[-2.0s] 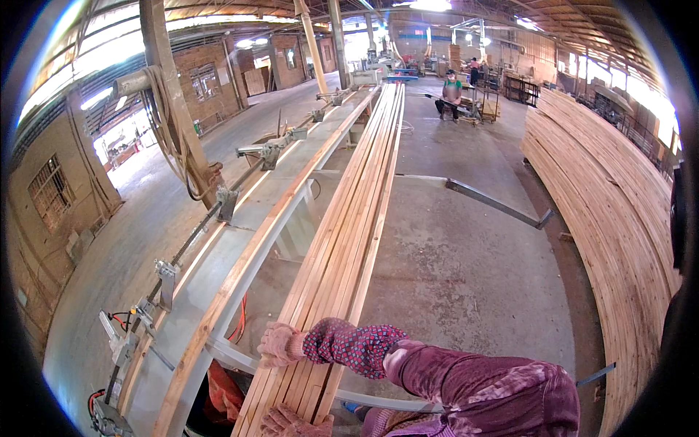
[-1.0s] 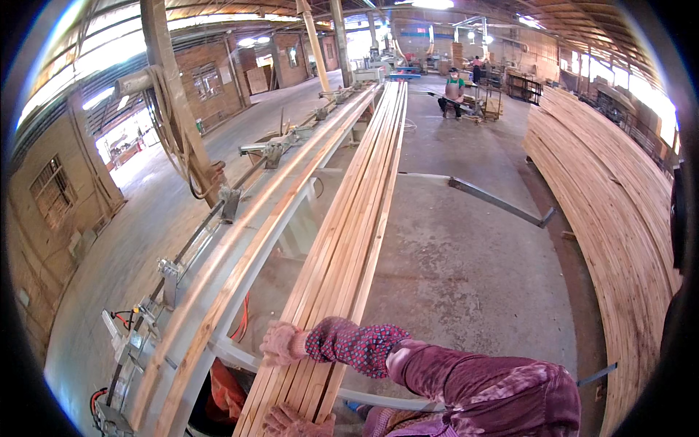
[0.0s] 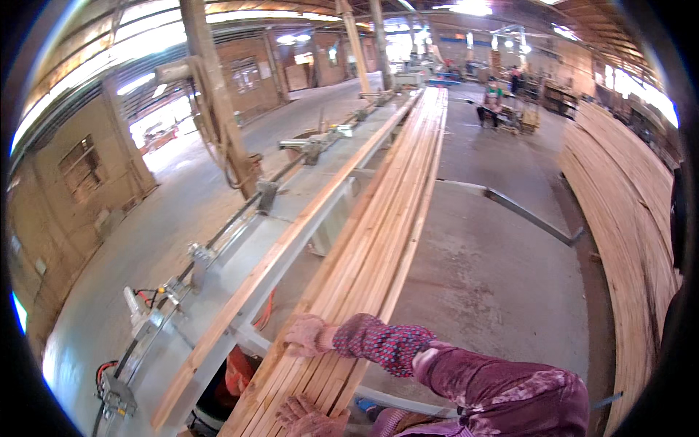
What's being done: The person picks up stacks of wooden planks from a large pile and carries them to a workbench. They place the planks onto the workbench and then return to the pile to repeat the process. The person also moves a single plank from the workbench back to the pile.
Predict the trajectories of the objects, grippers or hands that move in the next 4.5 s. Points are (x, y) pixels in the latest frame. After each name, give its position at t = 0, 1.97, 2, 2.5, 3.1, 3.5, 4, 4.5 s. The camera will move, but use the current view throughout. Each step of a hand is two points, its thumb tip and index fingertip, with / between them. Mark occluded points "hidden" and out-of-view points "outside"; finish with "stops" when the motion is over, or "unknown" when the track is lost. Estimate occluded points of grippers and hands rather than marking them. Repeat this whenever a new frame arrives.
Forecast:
bundle of long wooden planks: (375, 243) (413, 195) (416, 195) (436, 204) (452, 207) (426, 232) (391, 402) (386, 423)
left hand: (345, 410)/(298, 392) outside outside outside outside outside outside outside
right hand: (289, 355)/(289, 343) (326, 272)/(342, 272) (326, 273)/(342, 272) (351, 324)/(369, 317) (372, 343)/(389, 334) (377, 340)/(388, 333) (381, 322)/(387, 318) (381, 306)/(378, 298)

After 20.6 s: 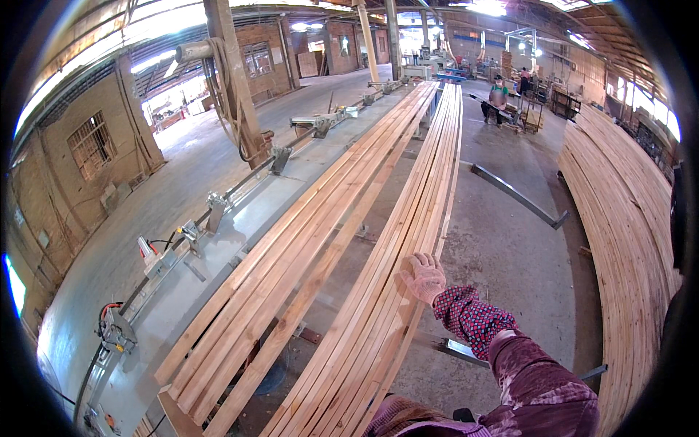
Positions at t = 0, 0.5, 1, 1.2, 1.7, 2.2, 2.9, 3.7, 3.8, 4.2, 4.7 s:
bundle of long wooden planks: (416, 233) (416, 233) (416, 233) (416, 233) (416, 233) (416, 233) (420, 222) (435, 193) (441, 189) (455, 176) (463, 161)
left hand: outside outside outside outside outside outside (305, 366)/(309, 361) (321, 343)/(326, 342) (326, 336)/(330, 335) (350, 306)/(353, 307) (400, 260)/(394, 264)
right hand: (405, 274)/(412, 258) (405, 274)/(411, 258) (405, 274)/(411, 258) (404, 274)/(411, 259) (403, 275)/(410, 259) (402, 275)/(408, 259) (429, 282)/(442, 278) (419, 296)/(415, 299) (428, 287)/(424, 290) (443, 270)/(438, 276) (444, 267)/(442, 269)

